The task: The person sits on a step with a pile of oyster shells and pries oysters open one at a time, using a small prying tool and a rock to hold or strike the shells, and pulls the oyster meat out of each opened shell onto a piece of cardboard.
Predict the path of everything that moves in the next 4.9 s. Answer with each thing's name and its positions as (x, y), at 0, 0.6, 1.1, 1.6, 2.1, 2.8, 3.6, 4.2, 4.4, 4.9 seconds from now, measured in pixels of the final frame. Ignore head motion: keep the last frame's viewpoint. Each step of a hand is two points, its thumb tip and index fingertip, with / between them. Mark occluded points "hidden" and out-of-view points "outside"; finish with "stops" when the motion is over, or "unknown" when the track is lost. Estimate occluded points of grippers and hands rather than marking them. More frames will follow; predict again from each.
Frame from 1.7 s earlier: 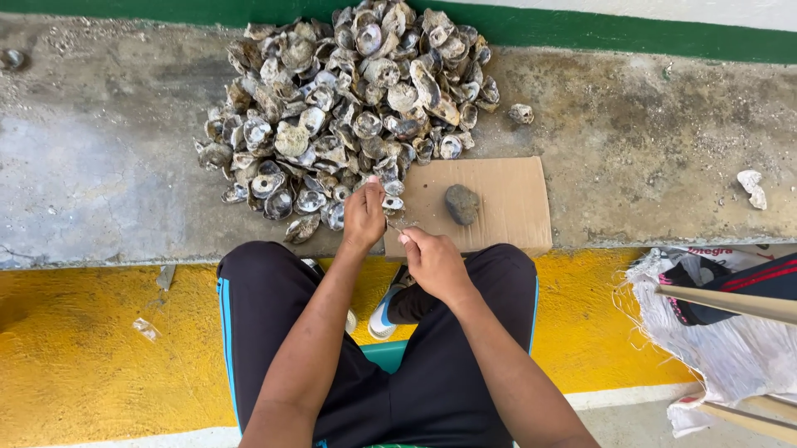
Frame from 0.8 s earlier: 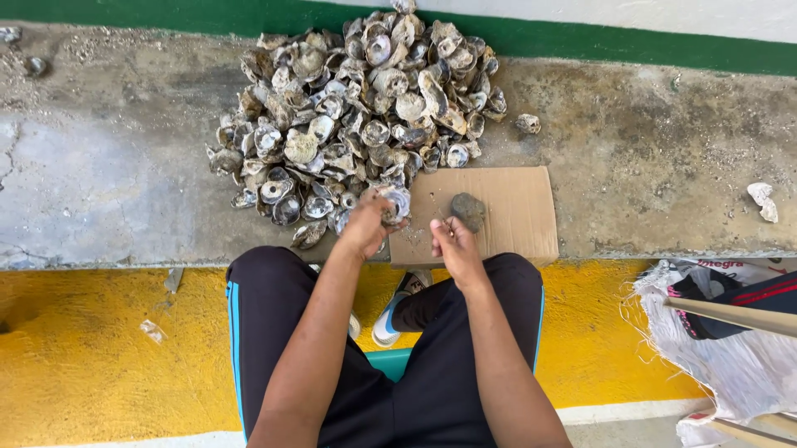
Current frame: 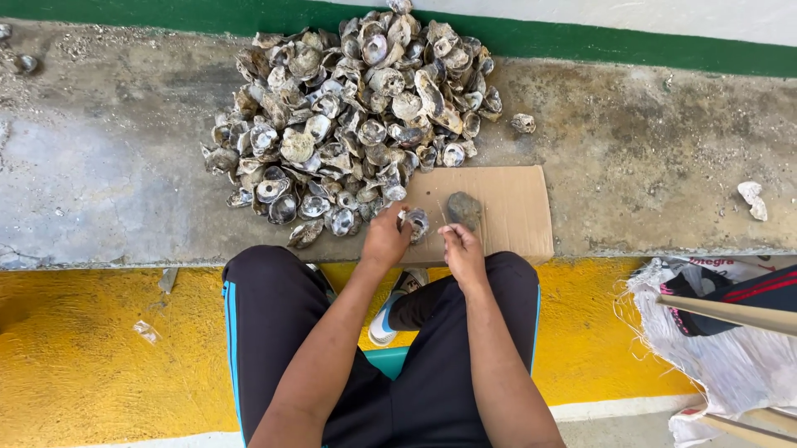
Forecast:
thin metal prying tool: (443, 217) (440, 239) (432, 228) (426, 224) (425, 228) (426, 221) hidden hidden hidden hidden
left hand: (410, 224)/(407, 204) (412, 231)/(411, 217) (418, 224)/(406, 221) (417, 219)/(406, 215) (416, 232)/(420, 224) (422, 236)/(422, 227) (421, 228)/(419, 223) stops
right hand: (446, 230)/(437, 233) (448, 242)/(448, 239) (439, 233)/(441, 231) (432, 230)/(435, 232) (432, 230)/(436, 232) (433, 234)/(432, 230) (446, 228)/(447, 199) (429, 235)/(429, 230) (450, 216)/(461, 193) (449, 222)/(470, 194)

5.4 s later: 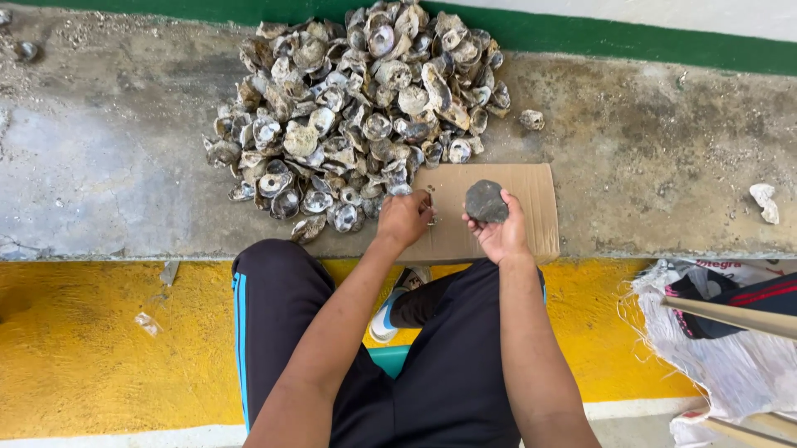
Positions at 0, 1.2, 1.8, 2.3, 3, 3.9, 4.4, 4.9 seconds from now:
gray rock: (487, 202) (490, 200) (465, 214) (434, 221) (442, 217) (456, 236) (440, 229) (448, 229)
white-gray oyster shell: (427, 215) (419, 220) (416, 217) (413, 218) (412, 215) (417, 232) (414, 222) (415, 225)
left hand: (433, 211)/(427, 204) (425, 229)/(426, 225) (426, 228)/(425, 219) (421, 234)/(423, 220) (424, 234)/(428, 229) (426, 237)/(434, 230) (426, 238)/(428, 225) (424, 235)/(426, 228)
right hand: (506, 192)/(476, 192) (508, 190)/(479, 191) (469, 216)/(470, 200) (423, 234)/(435, 204) (429, 229)/(449, 199) (438, 240)/(460, 216) (430, 241)/(441, 212) (433, 238)/(444, 209)

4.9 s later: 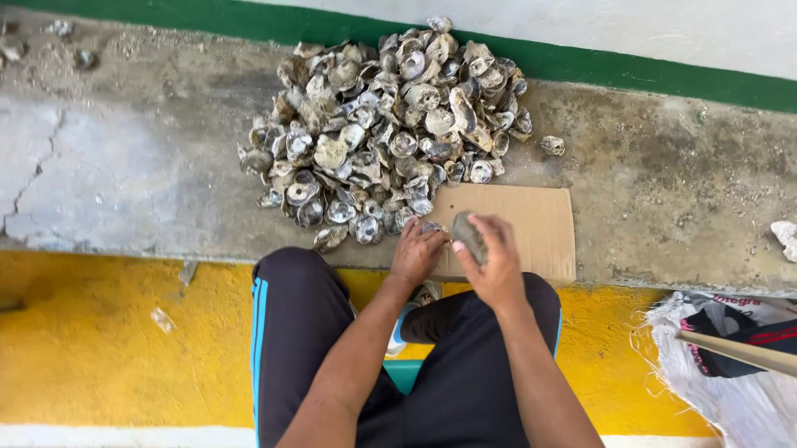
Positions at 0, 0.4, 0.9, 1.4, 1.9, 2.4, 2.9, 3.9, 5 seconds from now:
gray rock: (470, 236) (464, 236) (472, 246) (509, 206) (478, 214) (489, 225) (503, 237) (476, 238) (458, 236)
left hand: (442, 242)/(444, 235) (440, 242)/(444, 234) (440, 243)/(440, 233) (445, 248)/(445, 217) (452, 242)/(449, 235) (449, 239)/(445, 233) (451, 232)/(447, 227) (448, 240)/(446, 232) (439, 235)/(440, 225)
right hand: (453, 244)/(466, 216) (450, 250)/(466, 224) (459, 247)/(473, 225) (511, 202)/(514, 194) (468, 214)/(485, 196) (479, 231)/(497, 206) (479, 242)/(512, 212) (465, 246)/(490, 221) (446, 240)/(455, 211)

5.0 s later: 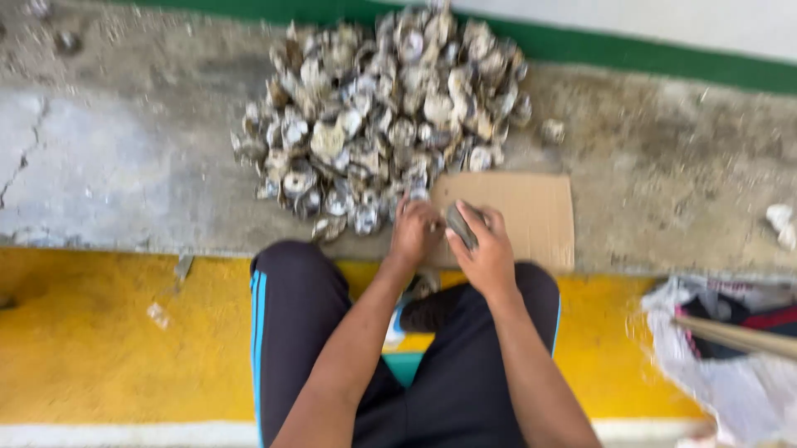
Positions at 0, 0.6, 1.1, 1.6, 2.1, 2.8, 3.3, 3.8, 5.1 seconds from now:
gray rock: (461, 225) (485, 204) stops
white-gray oyster shell: hidden (435, 199) (461, 218) (462, 208) (453, 198) (462, 209) (465, 212) (463, 217) (446, 211)
left hand: (439, 224)/(440, 214) (422, 183)/(430, 187) (442, 201)/(447, 209) (451, 205)/(446, 209) (442, 197)/(436, 201) (447, 204)/(447, 205) (448, 209)/(443, 216) (462, 229)/(454, 219) (445, 198)/(442, 195)
right hand: (448, 229)/(458, 200) (467, 206)/(492, 183) (443, 223)/(468, 196) (454, 222)/(473, 191) (451, 222)/(464, 208) (444, 225)/(478, 192) (450, 228)/(475, 193) (466, 219)/(450, 205) (447, 218)/(453, 199)

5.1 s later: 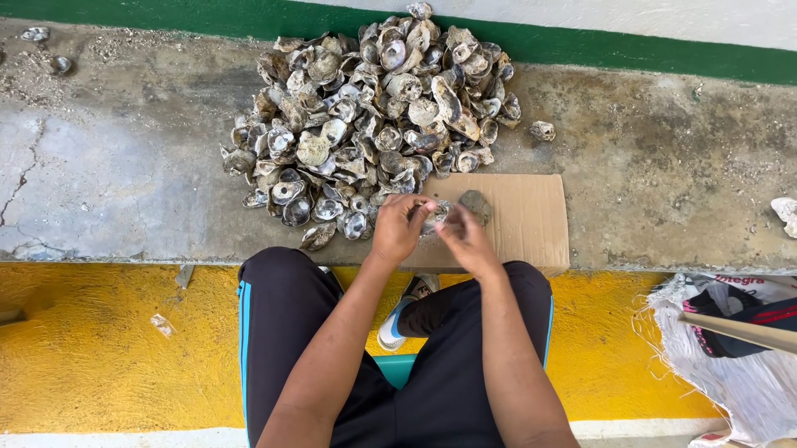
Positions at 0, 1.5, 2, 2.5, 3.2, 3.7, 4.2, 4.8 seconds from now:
gray rock: (474, 208) (473, 196) (466, 215) (477, 214) (445, 227) (470, 203) stops
white-gray oyster shell: (436, 217) (430, 219) (432, 223) (435, 227) (433, 234) (415, 193) (418, 198) (447, 209)
left hand: (433, 204)/(430, 202) (443, 223)/(437, 224) (443, 227)/(436, 227) (443, 227)/(433, 228) (435, 230)/(434, 224) (401, 171)/(416, 177) (400, 175)/(415, 183) (427, 196)/(430, 195)
right hand: (437, 224)/(443, 204) (449, 208)/(471, 178) (442, 220)/(464, 194) (456, 223)/(483, 194) (438, 234)/(452, 204) (458, 212)/(483, 185) (458, 203)/(468, 182) (433, 222)/(453, 187)

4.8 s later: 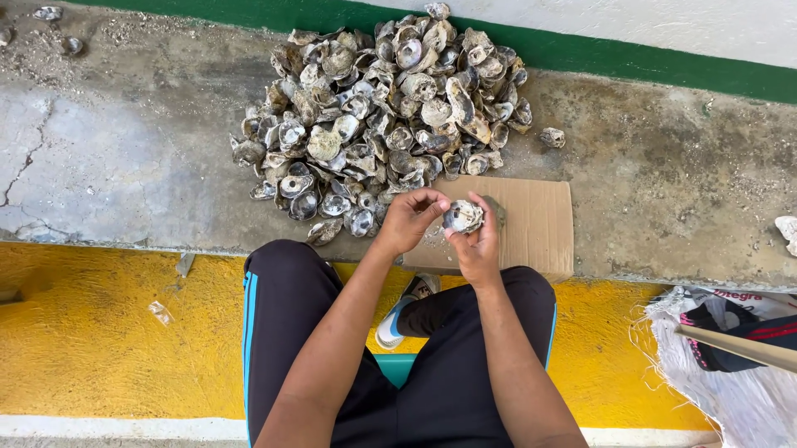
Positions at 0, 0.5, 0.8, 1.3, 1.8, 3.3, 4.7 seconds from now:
white-gray oyster shell: (463, 217) (461, 216) (463, 217) (527, 215) (479, 212) (436, 192) (448, 210)
thin metal prying tool: hidden hidden hidden hidden (424, 186) (458, 196) (466, 213)
left hand: (444, 203)/(447, 202) (445, 205)/(442, 212) (453, 209)/(442, 205) (413, 185)/(417, 196) (442, 196)/(429, 205) (425, 195)/(428, 193) (437, 208)/(443, 212)
right hand: (449, 229)/(470, 195) (449, 231)/(465, 195) (467, 221)/(470, 195) (556, 214)/(530, 193) (515, 210)/(479, 194) (459, 219)/(465, 196) (463, 217)/(466, 209)

